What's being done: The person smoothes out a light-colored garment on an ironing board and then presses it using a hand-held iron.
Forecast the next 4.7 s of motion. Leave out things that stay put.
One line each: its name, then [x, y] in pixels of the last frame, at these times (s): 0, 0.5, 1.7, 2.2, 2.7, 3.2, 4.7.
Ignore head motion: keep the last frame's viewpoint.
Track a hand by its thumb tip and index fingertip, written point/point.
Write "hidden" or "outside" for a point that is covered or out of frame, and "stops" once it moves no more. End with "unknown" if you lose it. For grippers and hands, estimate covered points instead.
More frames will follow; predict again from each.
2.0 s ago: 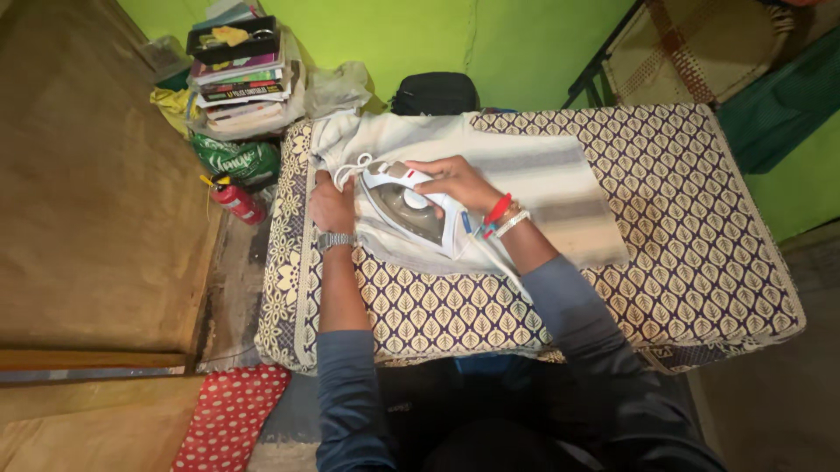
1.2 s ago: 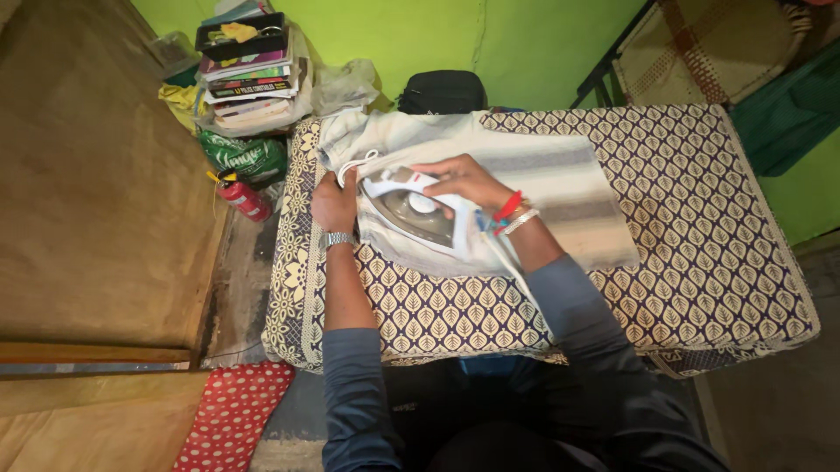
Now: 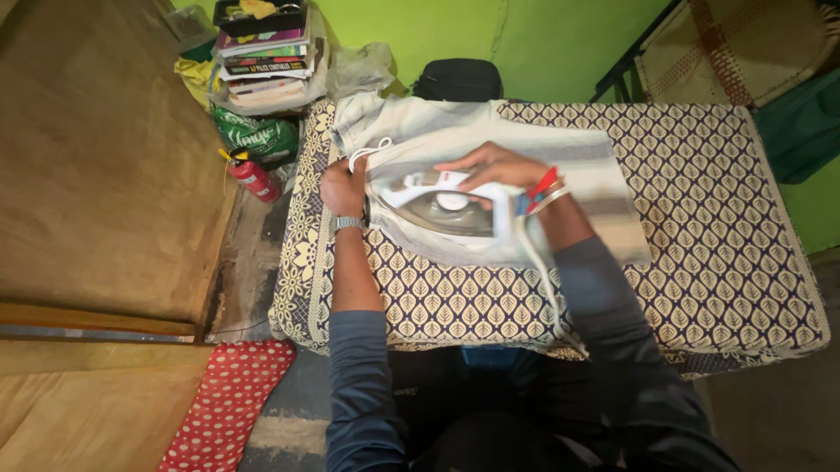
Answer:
white and grey steam iron: [449, 207] [462, 212] [489, 231] [502, 232] [497, 187] [509, 173] [436, 188]
left hand: [365, 157]/[356, 168] [367, 157]/[356, 168] [368, 157]/[356, 166] [438, 199]/[423, 168] [441, 175]/[420, 146] [468, 170]/[459, 145] [373, 168]/[359, 178]
right hand: [464, 187]/[441, 168] [483, 193]/[453, 176] [506, 217]/[482, 193] [508, 212]/[501, 183] [501, 164]/[504, 138] [516, 152]/[522, 130] [448, 171]/[430, 149]

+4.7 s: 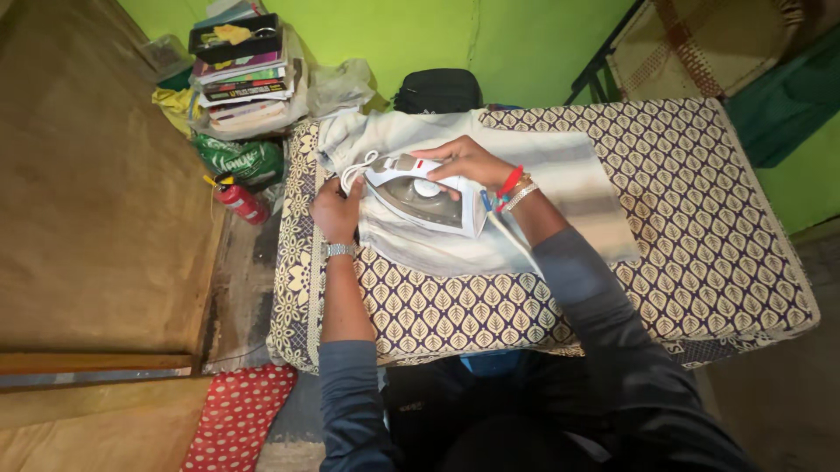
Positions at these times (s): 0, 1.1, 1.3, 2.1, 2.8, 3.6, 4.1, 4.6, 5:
white and grey steam iron: [427, 195] [459, 212] [443, 216] [470, 225] [499, 250] [423, 258] [437, 271] [451, 276] [407, 213]
left hand: [362, 180]/[349, 190] [352, 174]/[344, 178] [354, 174]/[345, 179] [351, 173]/[342, 177] [354, 173]/[343, 181] [361, 223]/[351, 213] [358, 222]/[347, 208] [355, 222]/[342, 207] [351, 217]/[343, 208]
right hand: [437, 178]/[417, 157] [474, 194]/[443, 179] [458, 202]/[431, 184] [486, 208]/[454, 193] [519, 242]/[494, 218] [425, 240]/[413, 210] [446, 259]/[427, 226] [451, 262]/[432, 230] [404, 189]/[395, 165]

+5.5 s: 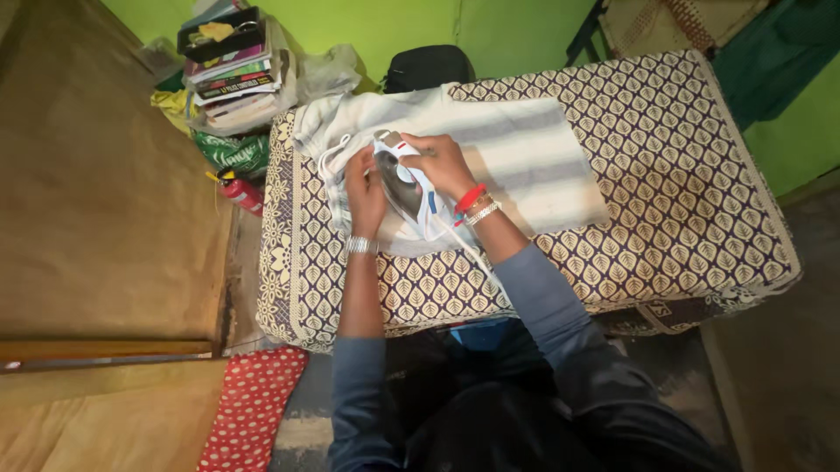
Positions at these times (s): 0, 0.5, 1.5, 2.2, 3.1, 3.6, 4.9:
white and grey steam iron: [407, 185] [450, 197] [510, 239] [526, 223] [530, 174] [551, 169] [581, 154]
left hand: [374, 179]/[375, 160] [394, 186]/[388, 169] [419, 201]/[386, 173] [404, 200]/[374, 173] [434, 166]/[406, 142] [488, 140]/[469, 115] [526, 157]/[512, 126]
right hand: [404, 167]/[401, 144] [446, 178]/[444, 153] [519, 225]/[506, 195] [535, 206]/[527, 176] [536, 154]/[535, 128] [559, 147]/[560, 122] [596, 129]/[602, 105]

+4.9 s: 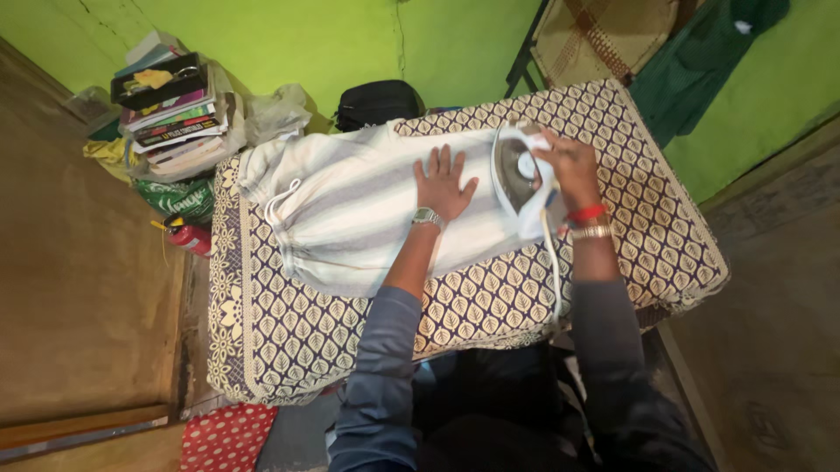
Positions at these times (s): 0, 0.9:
white and grey steam iron: [524, 177] [512, 163]
left hand: [475, 181]/[459, 153] [489, 205]/[469, 167]

